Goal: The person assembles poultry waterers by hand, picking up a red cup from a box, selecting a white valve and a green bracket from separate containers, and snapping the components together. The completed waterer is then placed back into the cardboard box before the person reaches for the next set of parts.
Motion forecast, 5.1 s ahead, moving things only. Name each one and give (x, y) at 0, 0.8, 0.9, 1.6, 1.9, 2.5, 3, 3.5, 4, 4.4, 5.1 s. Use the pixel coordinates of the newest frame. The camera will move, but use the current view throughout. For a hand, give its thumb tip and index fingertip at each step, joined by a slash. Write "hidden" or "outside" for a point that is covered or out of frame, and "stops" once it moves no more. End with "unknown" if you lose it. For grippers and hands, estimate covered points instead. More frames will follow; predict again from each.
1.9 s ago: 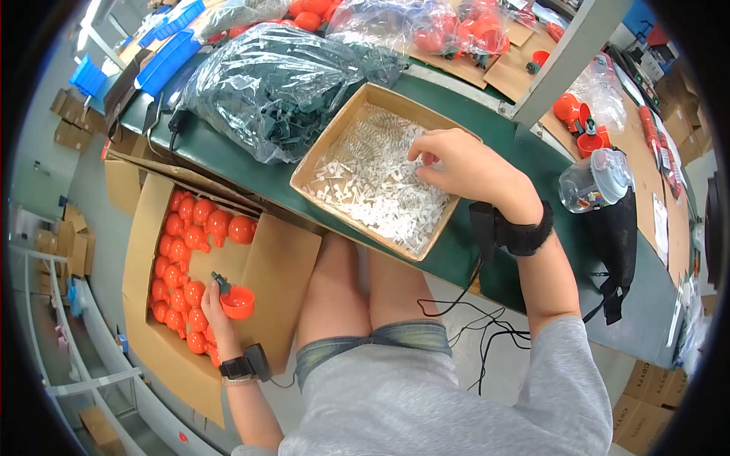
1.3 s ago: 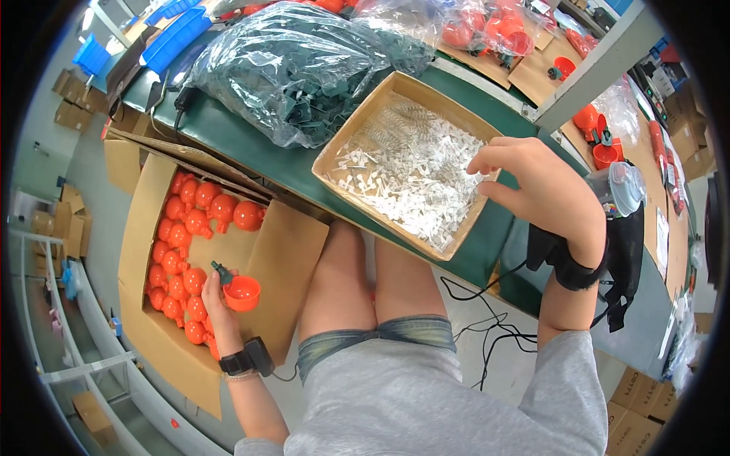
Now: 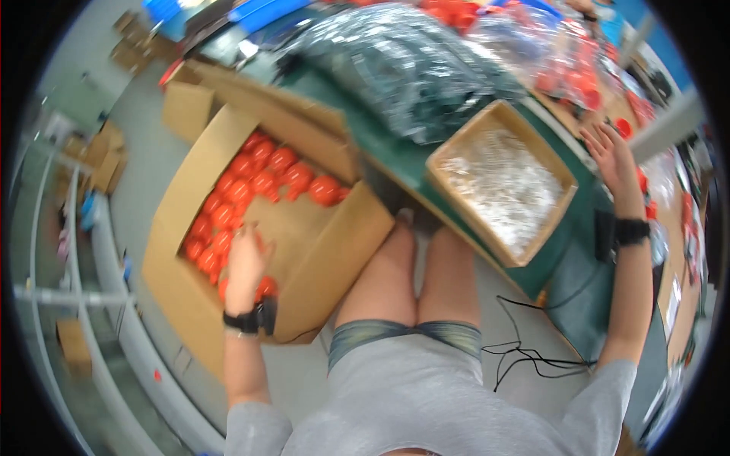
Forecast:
red plastic cup: hidden (253, 280) (242, 268) (426, 266) (440, 268) (468, 266) (478, 264) (480, 266) (478, 274) (468, 285) (467, 285)
left hand: (270, 244)/(254, 222) (259, 296)/(244, 266) (254, 278)/(234, 255) (415, 227)/(443, 243) (432, 230)/(454, 234) (461, 231)/(466, 221) (472, 232)/(472, 216) (473, 235)/(472, 216) (477, 247)/(475, 232) (473, 247)/(470, 240) (476, 242)/(476, 238)
right hand: (604, 120)/(594, 117) (500, 215)/(500, 207) (498, 211)/(498, 204) (498, 208)/(498, 198) (500, 214)/(499, 207) (508, 209)/(500, 203) (493, 231)/(485, 226) (493, 229)/(485, 224) (488, 236)/(492, 225) (513, 196)/(513, 187) (515, 199)/(515, 192)

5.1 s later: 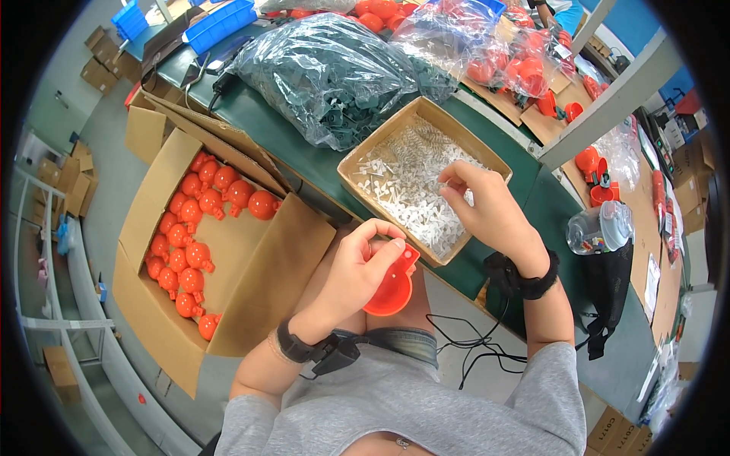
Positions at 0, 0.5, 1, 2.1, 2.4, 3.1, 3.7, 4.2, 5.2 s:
red plastic cup: (389, 287) (395, 261) (401, 264) (405, 256) (408, 249) (429, 243) (383, 263) (339, 260) (346, 264)
left hand: (401, 243)/(403, 239) (410, 210)/(415, 209) (425, 209)/(429, 209) (421, 191)/(432, 223) (421, 194)/(429, 206) (429, 210)/(442, 209) (376, 232)/(399, 217) (324, 237)/(354, 218) (338, 236)/(369, 224)
right hand: (447, 195)/(447, 187) (471, 211)/(471, 197) (452, 180)/(444, 185) (455, 191)/(446, 179) (454, 231)/(450, 218) (450, 221)/(443, 210) (477, 224)/(460, 190) (400, 82)/(388, 71) (403, 84)/(402, 86)

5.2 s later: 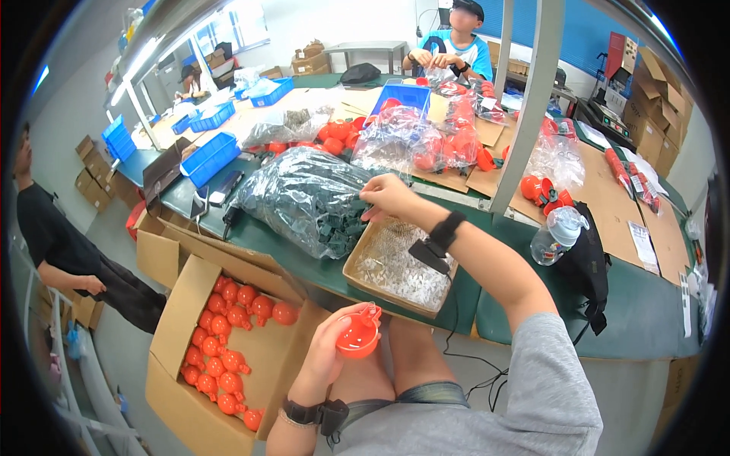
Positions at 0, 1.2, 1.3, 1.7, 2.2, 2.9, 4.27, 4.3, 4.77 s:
red plastic cup: (357, 336) (375, 327) (375, 327) (377, 325) (379, 323) (380, 321) (368, 318) (368, 318) (382, 347)
green plastic bracket: hidden (397, 285) (394, 286) (396, 286) (394, 290) (399, 304) (396, 297) (396, 297) (396, 325)
left hand: (346, 317)/(366, 305) (359, 308)/(378, 295) (359, 309)/(378, 296) unknown
right hand: (361, 197)/(361, 198) (407, 300)/(389, 275) (404, 299)/(387, 279) (406, 299)/(388, 279) (404, 301)/(385, 282) (399, 323)/(385, 300) (403, 309)/(385, 285) (404, 309)/(386, 284) (408, 330)/(387, 317)

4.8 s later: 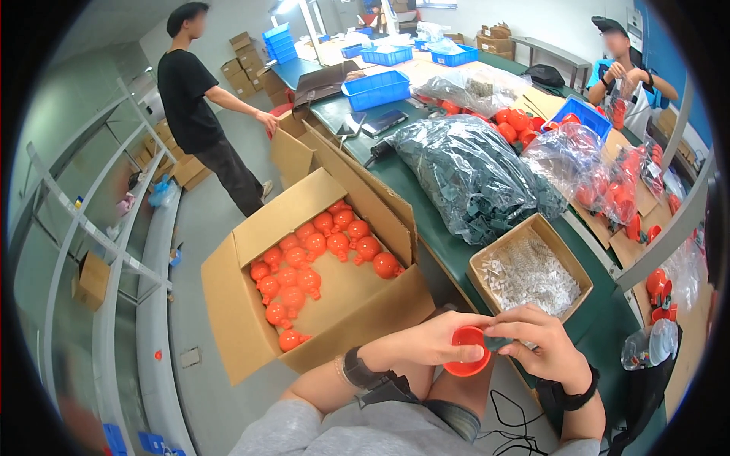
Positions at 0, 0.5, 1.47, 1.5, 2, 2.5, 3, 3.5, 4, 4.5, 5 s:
red plastic cup: (467, 351) (456, 332) (463, 348) (463, 348) (463, 348) (465, 353) (489, 347) (621, 229) stops
red plastic cup: (308, 280) (308, 280) (308, 280) (308, 280) (308, 280) (308, 280) (308, 280) (308, 278) (308, 277) (393, 312) (465, 338)
green plastic bracket: (496, 340) (495, 305) (499, 317) (499, 317) (499, 318) (504, 324) (523, 314) (620, 212) (643, 237) stops
left hand: (486, 357)/(500, 331) (472, 318)/(477, 314) (476, 313)/(482, 311) (477, 313)/(483, 311) (478, 315)/(485, 313) (481, 325)/(488, 320) (489, 324)/(496, 306) (334, 269)/(329, 259) (310, 289)/(309, 265) (374, 273)/(409, 292) (459, 306)/(483, 321)
right hand: (502, 351)/(495, 328) (566, 287)/(565, 282) (554, 287)/(554, 280) (552, 289)/(551, 282) (549, 291)/(549, 282) (536, 300)/(537, 297) (514, 320)/(511, 306) (624, 241)/(627, 228) (535, 305)/(534, 299) (524, 302)/(525, 297) (520, 304)/(522, 298)

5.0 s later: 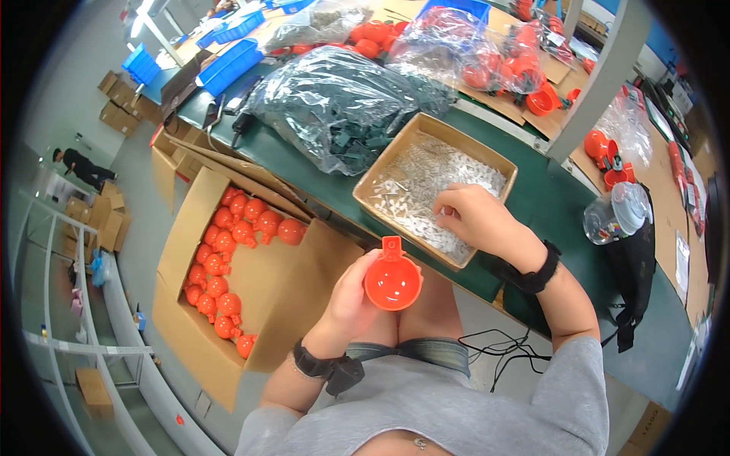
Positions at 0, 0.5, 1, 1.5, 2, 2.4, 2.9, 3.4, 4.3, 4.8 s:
red plastic cup: (392, 280) (402, 279) (402, 287) (395, 277) (405, 277) (395, 286) (394, 289) (397, 295) (411, 294) (402, 278)
left hand: (370, 250)/(405, 255) (377, 249)/(405, 248) (409, 247)/(422, 240) (395, 252)/(404, 240) (403, 253)/(410, 238) (414, 254)/(417, 236) (403, 265)/(409, 249) (410, 265)/(410, 258) (423, 271)/(422, 253) (397, 254)/(399, 233)
right hand: (442, 220)/(442, 213) (454, 212)/(447, 203) (458, 206)/(452, 200) (428, 236)/(418, 230) (428, 246)/(420, 240) (433, 247)/(426, 241) (421, 258)/(426, 246) (448, 208)/(444, 202) (439, 223)/(435, 216) (433, 216)/(432, 205)

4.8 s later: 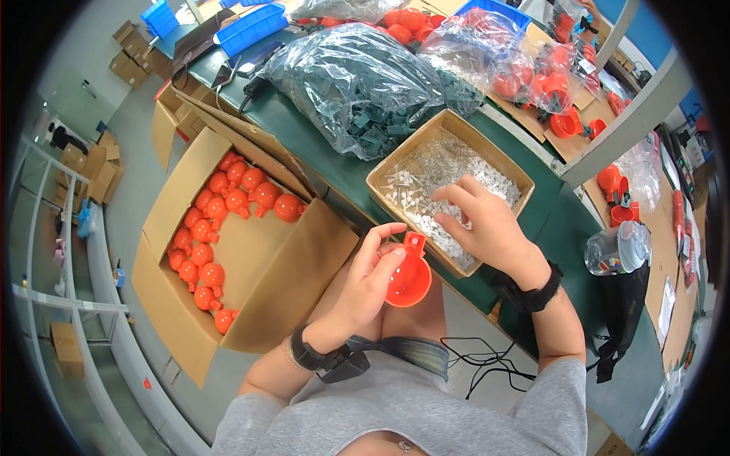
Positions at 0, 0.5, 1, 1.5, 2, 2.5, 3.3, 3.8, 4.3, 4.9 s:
red plastic cup: (407, 278) (393, 272) (399, 268) (388, 279) (357, 266) (336, 261) (396, 279) (395, 278) (395, 276) (385, 269)
green plastic bracket: hidden hidden hidden hidden hidden (414, 108) (447, 231) (437, 244) (429, 244) (451, 265)
left hand: (400, 249)/(405, 228) (374, 243)/(388, 228) (386, 241)/(396, 222) (371, 247)/(393, 231) (330, 240)/(361, 220) (317, 243)/(341, 220) (365, 237)/(411, 245) (360, 230)/(413, 248) (363, 234)/(410, 244) (360, 238)/(390, 240)
right hand: (443, 216)/(444, 204) (430, 211)/(426, 204) (429, 236)/(421, 224) (408, 250)/(405, 238) (405, 141)/(407, 126) (420, 107)/(413, 102) (450, 248)/(437, 208) (445, 256)/(427, 227) (439, 257)/(421, 231) (418, 286)/(403, 257)

